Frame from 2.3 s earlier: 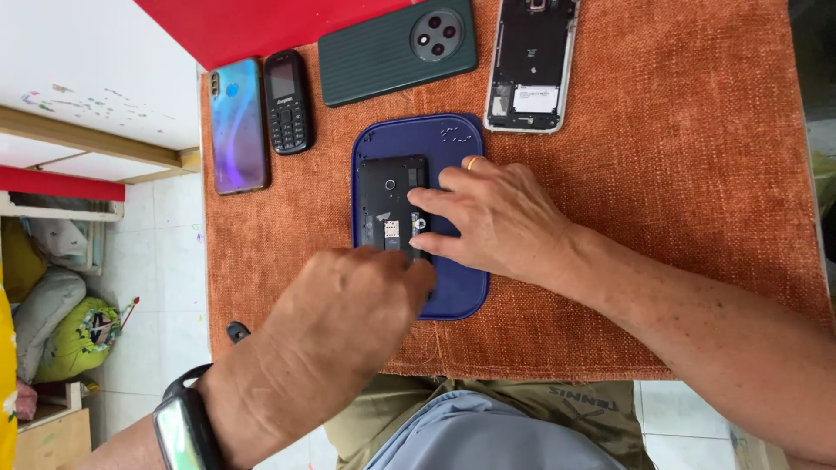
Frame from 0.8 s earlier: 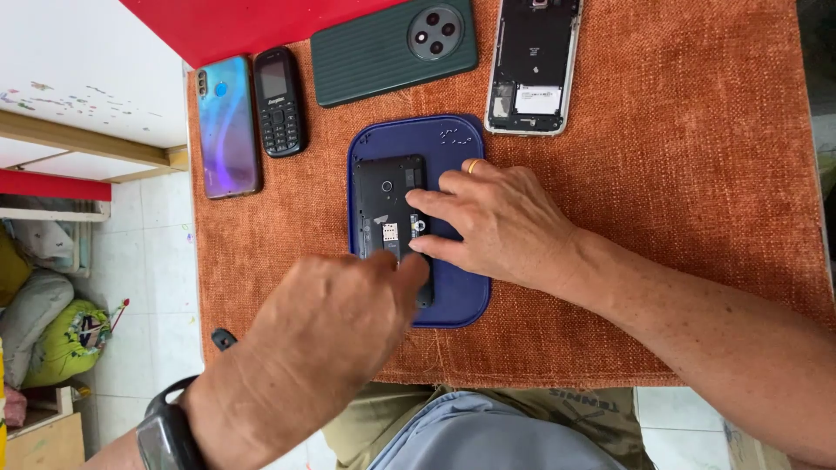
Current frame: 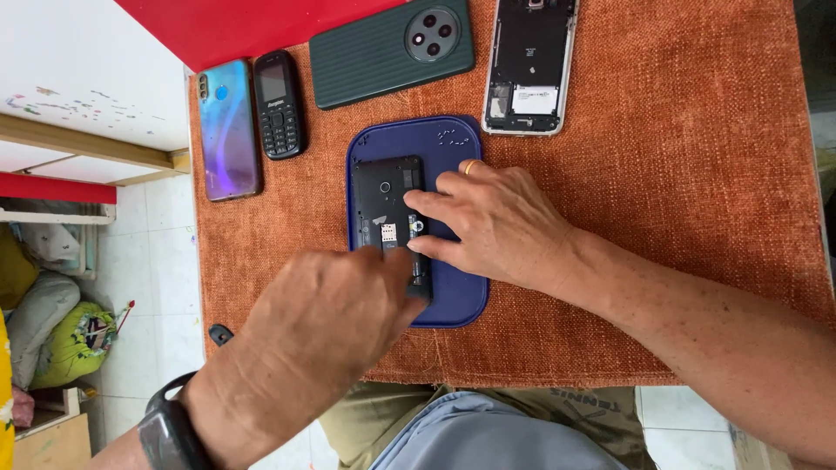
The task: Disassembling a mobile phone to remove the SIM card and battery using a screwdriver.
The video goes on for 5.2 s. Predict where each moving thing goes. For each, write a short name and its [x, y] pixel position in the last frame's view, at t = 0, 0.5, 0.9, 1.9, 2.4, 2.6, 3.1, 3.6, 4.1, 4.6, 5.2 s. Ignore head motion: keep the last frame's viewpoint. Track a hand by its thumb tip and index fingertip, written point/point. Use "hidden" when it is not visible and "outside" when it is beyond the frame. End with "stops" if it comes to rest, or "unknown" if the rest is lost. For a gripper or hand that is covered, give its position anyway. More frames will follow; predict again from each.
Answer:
gold precision screwdriver: hidden hidden hidden [424, 278] [403, 283] [409, 283] [406, 282] [406, 278] hidden hidden hidden
left hand: [394, 282]/[385, 285] [391, 292]/[377, 304] [385, 309]/[396, 319] [394, 303]/[426, 282] [374, 302]/[395, 293] [375, 301]/[392, 299] [367, 301]/[392, 296] [350, 298]/[386, 297] [348, 295]/[384, 296] [353, 293]/[365, 309] [370, 278]/[373, 294]

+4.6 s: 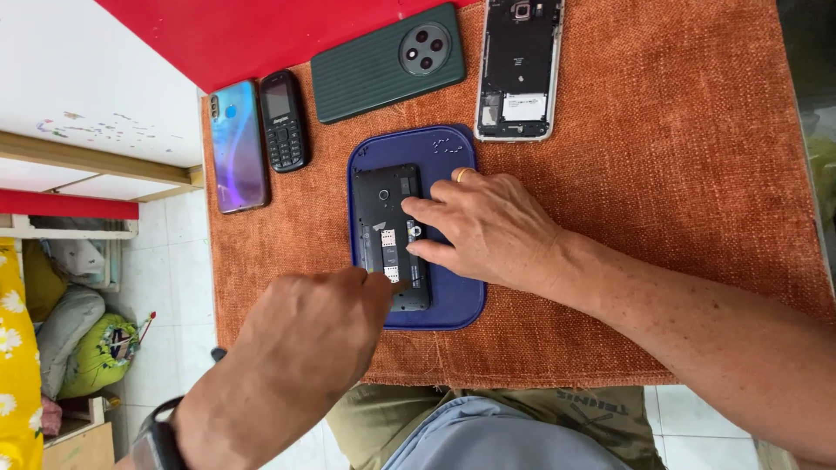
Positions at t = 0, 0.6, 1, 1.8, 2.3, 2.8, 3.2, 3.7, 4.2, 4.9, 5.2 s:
gold precision screwdriver: hidden hidden hidden hidden hidden hidden [315, 217] [301, 219] [310, 213] [280, 260] [284, 279]
left hand: [351, 298]/[363, 313] [368, 284]/[370, 299] [367, 290]/[382, 299] [386, 293]/[384, 295] [373, 289]/[380, 299] [359, 291]/[358, 305] [309, 222]/[279, 245] [290, 221]/[293, 245] [298, 214]/[303, 239] [279, 267]/[277, 284] [292, 298]/[278, 286]
right hand: [413, 251]/[411, 199] [412, 250]/[410, 200] [414, 249]/[411, 200] [415, 249]/[411, 200] [415, 249]/[412, 202] [414, 249]/[412, 200] [411, 220]/[408, 199] [384, 234]/[379, 216] [353, 206]/[349, 191] [361, 185]/[357, 172] [447, 233]/[438, 211]

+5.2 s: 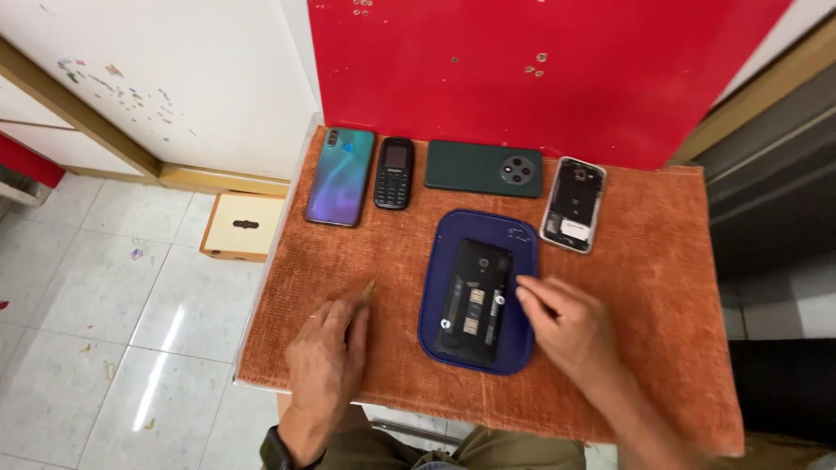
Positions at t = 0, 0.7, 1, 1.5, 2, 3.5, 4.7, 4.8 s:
black smartphone with back cover removed: [475, 300] [475, 300] [475, 300] [495, 303] [510, 307] [327, 293] stops
gold precision screwdriver: [366, 294] [470, 282] [469, 271] [485, 279] [490, 294] hidden [720, 198] [716, 200]
left hand: [368, 313]/[358, 298] [469, 295]/[458, 304] [469, 285]/[459, 292] [484, 296]/[479, 307] [487, 308]/[476, 319] outside [429, 277]/[437, 229] [434, 270]/[443, 228]
right hand: [524, 296]/[520, 278] [537, 323]/[528, 296] [548, 314]/[528, 301] [538, 306]/[516, 306] [503, 323]/[507, 344] outside [708, 179]/[682, 189] [707, 184]/[677, 195]

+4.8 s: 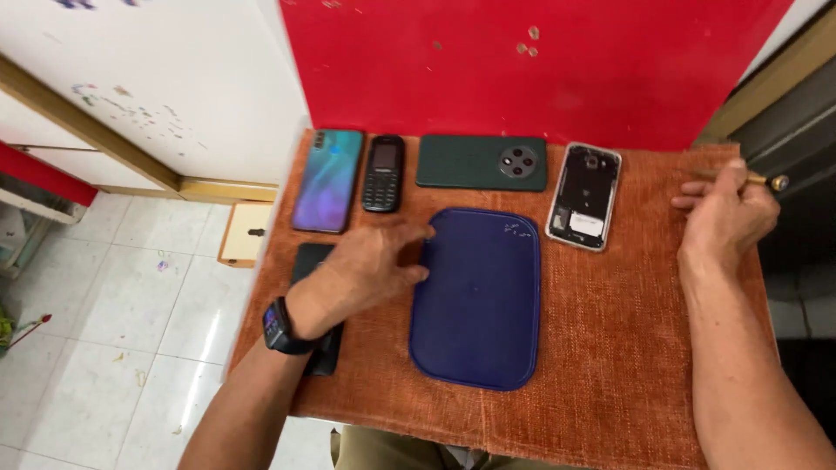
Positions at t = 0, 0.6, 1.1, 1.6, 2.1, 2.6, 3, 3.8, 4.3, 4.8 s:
silver-framed smartphone with exposed internals: [584, 196] [584, 196] [584, 196] [584, 196] [584, 196] [584, 196] [584, 196] [628, 214] [466, 340] [481, 324]
gold precision screwdriver: [750, 179] [741, 178] [741, 175] [733, 176] [739, 193] [734, 184] [717, 182] [752, 190] [727, 195] [723, 195]
left hand: [421, 273]/[430, 227] [433, 247]/[435, 236] [419, 229]/[417, 236] [426, 236]/[427, 235] [425, 263]/[407, 279] [430, 277]/[410, 288] [599, 254]/[555, 233] [662, 256]/[613, 204] [482, 401]/[461, 313] [520, 363]/[477, 309]
right hand: [737, 162]/[701, 176] [731, 162]/[704, 169] [724, 164]/[696, 182] [721, 165]/[685, 180] [724, 176]/[698, 174] [722, 176]/[704, 175] [714, 170]/[720, 155] [755, 171]/[715, 162] [770, 175]/[729, 158] [755, 177]/[726, 155]

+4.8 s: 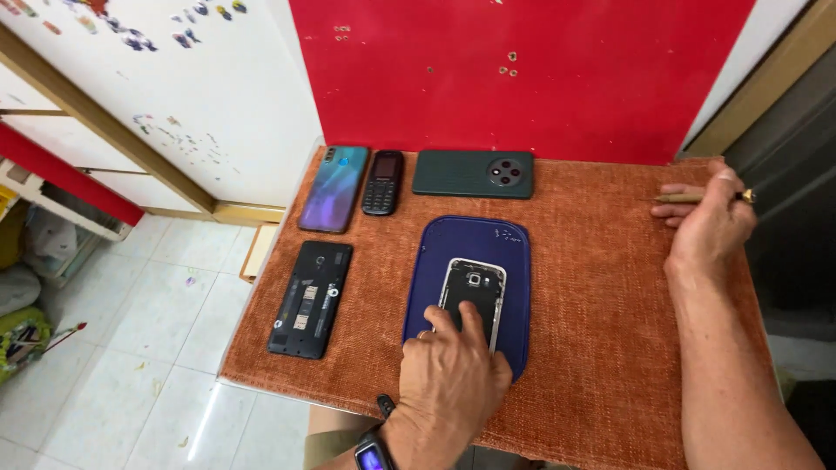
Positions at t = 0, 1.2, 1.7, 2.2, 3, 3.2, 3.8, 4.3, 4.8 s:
gold precision screwdriver: [699, 197] [629, 203] [637, 198] [643, 193] [632, 200] [630, 196] [573, 213] [569, 213] [564, 225]
left hand: [501, 353]/[461, 301] [452, 372]/[447, 350] unknown
right hand: [724, 177]/[700, 160] [624, 190]/[616, 189] [630, 189]/[653, 170] [637, 183]/[672, 152] [615, 202]/[628, 178] [610, 194]/[631, 171] [562, 213]/[574, 191] [556, 213]/[573, 192] [554, 217]/[572, 199]

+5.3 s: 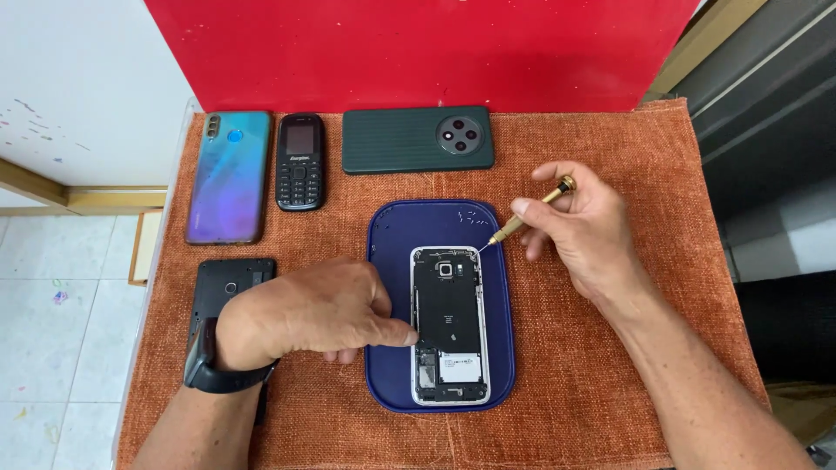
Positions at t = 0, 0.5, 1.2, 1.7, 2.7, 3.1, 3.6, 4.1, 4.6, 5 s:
gold precision screwdriver: [528, 214] [531, 214] [527, 214] [530, 214] [498, 227] [479, 229] [478, 231] [479, 231] stops
right hand: [517, 206]/[530, 180] [518, 205]/[534, 179] [518, 207]/[530, 175] [518, 206]/[531, 176] [494, 227]/[509, 196] [476, 230]/[490, 200] [476, 231]/[487, 204] [476, 233]/[489, 204] [480, 232]/[493, 202] [472, 244]/[483, 214]

